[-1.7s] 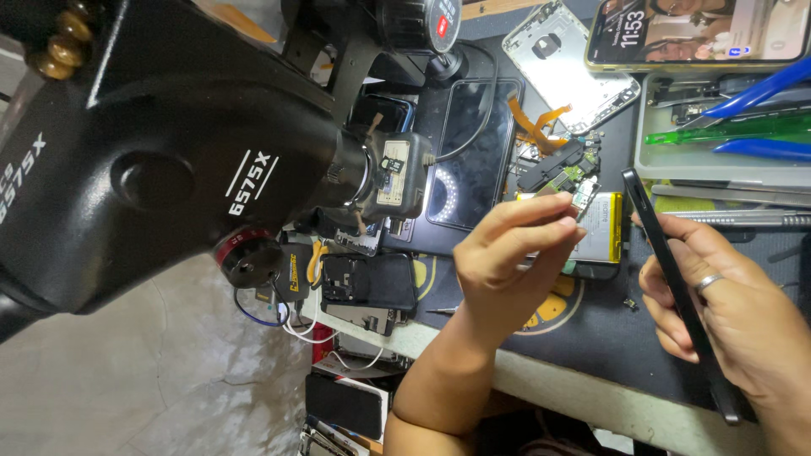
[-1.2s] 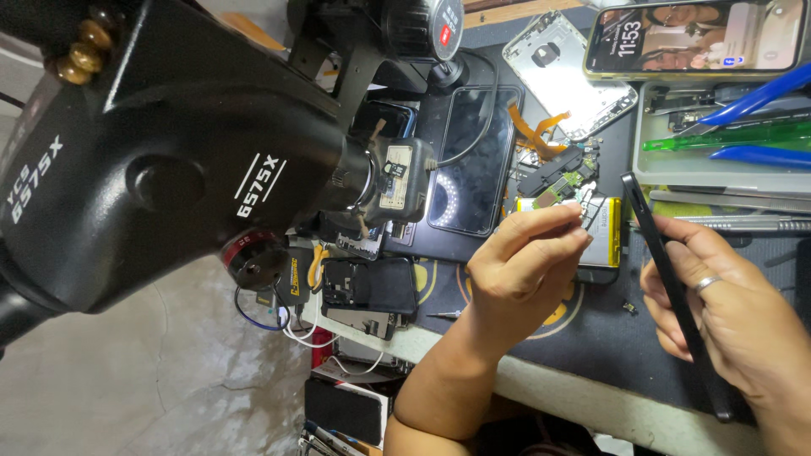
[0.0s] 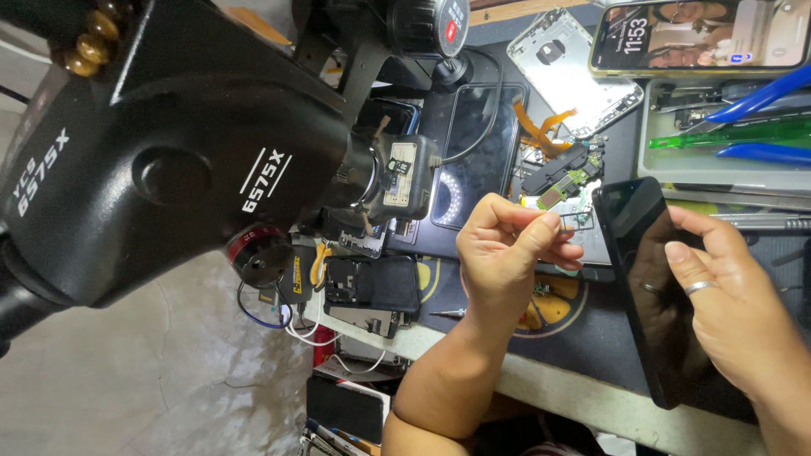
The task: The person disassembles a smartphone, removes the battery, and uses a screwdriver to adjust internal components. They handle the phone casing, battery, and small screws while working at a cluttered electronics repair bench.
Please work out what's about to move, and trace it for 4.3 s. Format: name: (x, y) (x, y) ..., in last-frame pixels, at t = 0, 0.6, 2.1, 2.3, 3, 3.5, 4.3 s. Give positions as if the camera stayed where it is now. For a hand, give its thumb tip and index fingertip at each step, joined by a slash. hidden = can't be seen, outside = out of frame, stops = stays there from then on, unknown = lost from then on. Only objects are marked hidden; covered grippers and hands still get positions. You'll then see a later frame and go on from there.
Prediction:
black smartphone with open back: (650, 291) (643, 280) (649, 310) (638, 313) (693, 332) (674, 264) (690, 284)
left hand: (548, 218)/(537, 219) (552, 220)/(540, 220) (584, 231)/(588, 188) (575, 222)/(571, 206) (591, 247)/(604, 223) (564, 233)/(565, 195) (590, 298)/(587, 224)
right hand: (672, 251)/(667, 221) (668, 251)/(680, 212) (653, 261)/(624, 242) (646, 265)/(621, 239) (652, 270)/(597, 276) (733, 235)/(709, 216) (760, 242)/(753, 234)

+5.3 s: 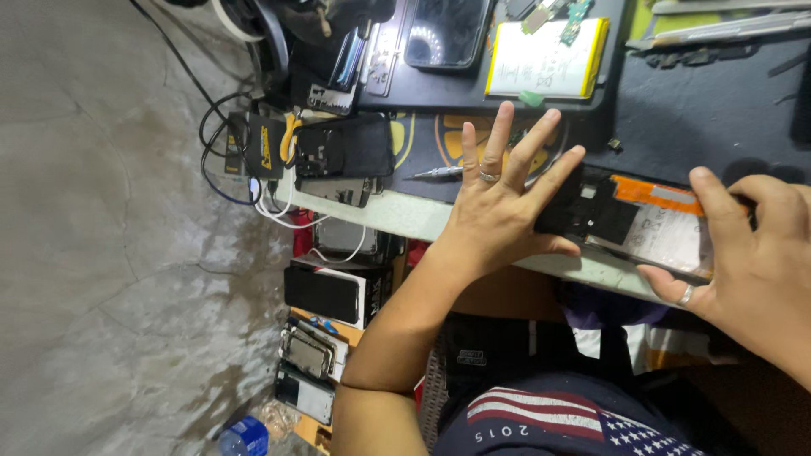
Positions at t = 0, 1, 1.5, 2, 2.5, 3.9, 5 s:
black smartphone with open back: (653, 225) (621, 199) (614, 204) (613, 207) (609, 198) stops
precision screwdriver with red cap: (450, 171) (450, 171) (450, 171) (469, 163) (422, 148) (509, 110) (484, 125)
left hand: (578, 254)/(578, 154) (537, 214)/(537, 178) (531, 221)/(518, 192) (446, 174)/(453, 149) (442, 152)/(417, 136) (509, 139)/(508, 134) (486, 165)/(484, 158)
right hand: (654, 262)/(707, 178) (590, 239)/(585, 173) (589, 237)/(577, 168) (586, 228)/(578, 179) (572, 217)/(571, 171) (558, 208)/(576, 173) (559, 210)/(574, 176)

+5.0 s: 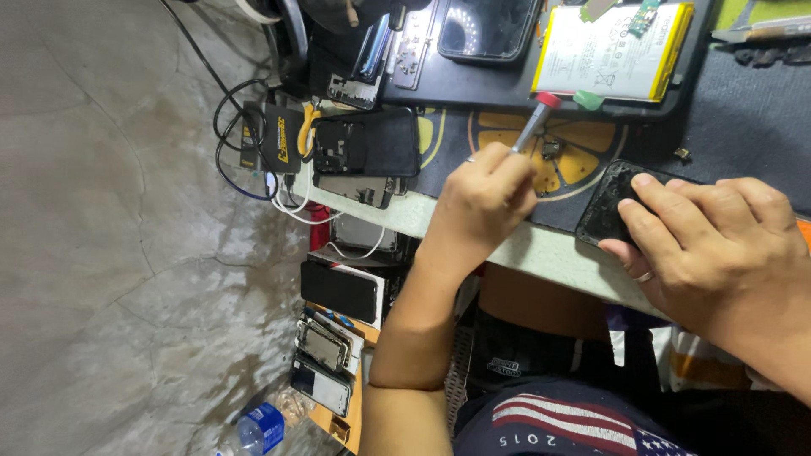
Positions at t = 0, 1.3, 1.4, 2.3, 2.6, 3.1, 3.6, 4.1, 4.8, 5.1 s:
black smartphone with open back: (674, 233) (671, 235) (668, 235) (672, 234) (680, 233) (683, 233) (681, 231) (690, 239) (741, 244) (738, 244)
precision screwdriver with red cap: (527, 132) (476, 152) (490, 156) (437, 145) (443, 154) (447, 156) (469, 139) (474, 187) (585, 259) (583, 261)
left hand: (529, 179)/(528, 174) (485, 187)/(518, 166) (496, 194)/(527, 170) (454, 167)/(448, 147) (462, 162)/(460, 136) (474, 163)/(395, 130) (495, 150)/(420, 113) (514, 186)/(412, 176) (611, 239)/(529, 269) (615, 245)/(543, 268)
right hand: (611, 237)/(633, 199) (612, 239)/(636, 201) (612, 240)/(636, 203) (608, 243)/(635, 200) (603, 249)/(632, 198) (607, 244)/(637, 209) (607, 247)/(639, 212) (607, 249)/(641, 203) (636, 228)/(660, 205) (638, 223)/(660, 208)

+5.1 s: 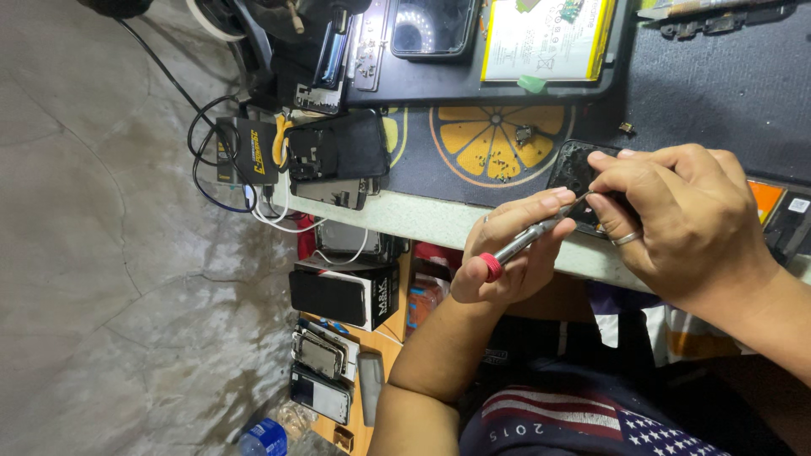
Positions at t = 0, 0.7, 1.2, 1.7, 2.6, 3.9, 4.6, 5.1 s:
black smartphone with open back: (681, 210) (681, 212) (677, 212) (682, 212) (695, 205) (694, 210) stops
precision screwdriver with red cap: (526, 237) (510, 203) (504, 192) (490, 190) (550, 131) (572, 158) (573, 133) (571, 161)
left hand: (568, 222)/(490, 246) (546, 208)/(448, 193) (544, 203)/(447, 176) (532, 193)/(433, 183) (568, 141)/(525, 104) (579, 141)/(566, 116) (577, 131)/(564, 109) (589, 151)/(576, 123)
right hand: (591, 200)/(608, 183) (591, 202)/(608, 186) (591, 203)/(609, 189) (593, 209)/(605, 174) (589, 214)/(591, 171) (575, 223)/(595, 175) stops

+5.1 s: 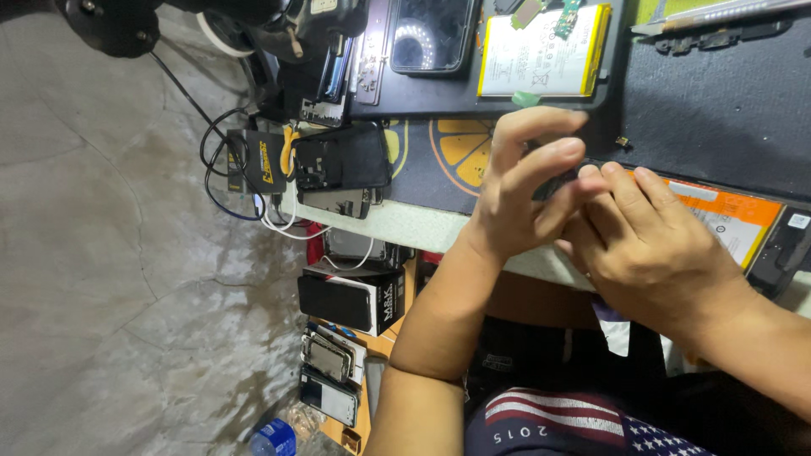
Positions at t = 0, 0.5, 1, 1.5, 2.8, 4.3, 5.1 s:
black smartphone with open back: (682, 229) (683, 229) (683, 232) (685, 234) (649, 223) (678, 226) (678, 221)
precision screwdriver with red cap: (558, 181) (558, 153) (563, 155) hidden (421, 162) (518, 145) (540, 148)
left hand: (577, 170)/(560, 147) (565, 159)/(551, 134) (574, 155)/(555, 138) (580, 161)/(556, 151) (443, 158)/(370, 152) (519, 149)/(456, 119) (543, 153)/(485, 123)
right hand: (564, 237)/(583, 193) (567, 234)/(585, 191) (567, 235)/(583, 191) (570, 232)/(585, 193) (563, 246)/(580, 199) (564, 244)/(581, 198) (596, 244)/(584, 199)

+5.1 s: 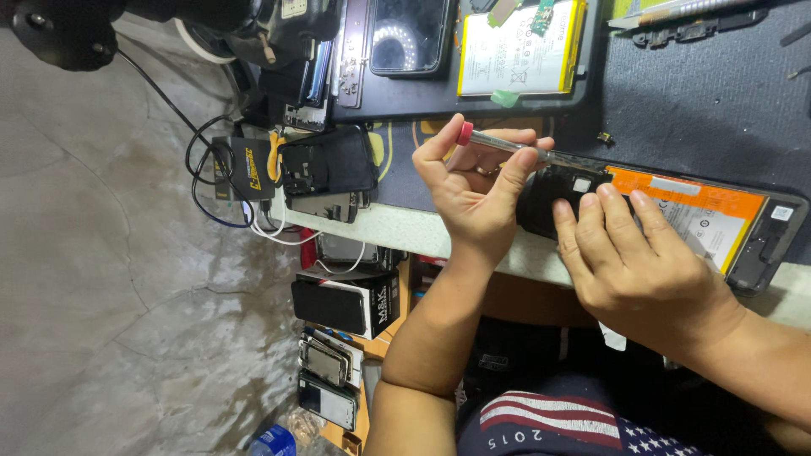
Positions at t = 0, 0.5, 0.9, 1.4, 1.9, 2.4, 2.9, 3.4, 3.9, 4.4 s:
black smartphone with open back: (661, 222) (665, 221) (667, 221) (666, 221) (668, 222) (674, 223) (681, 222) stops
precision screwdriver with red cap: (522, 151) (525, 150) (523, 150) (522, 150) (507, 160) (595, 165) (605, 163) (607, 162) (619, 166) (619, 165)
left hand: (526, 156)/(467, 128) (528, 155)/(468, 126) (528, 155)/(466, 122) (527, 155)/(466, 125) (539, 166)/(465, 140) (615, 170)/(578, 154) (617, 168)/(587, 149) (621, 169)/(592, 147) (607, 165)/(601, 149) (614, 166)/(602, 149)
right hand: (581, 246)/(568, 201) (582, 246)/(571, 200) (583, 247)/(572, 199) (584, 248)/(573, 200) (584, 246)/(574, 199) (590, 244)/(594, 205) (594, 243)/(590, 201) (590, 245)/(588, 203) (594, 245)/(588, 201) (593, 245)/(596, 204)

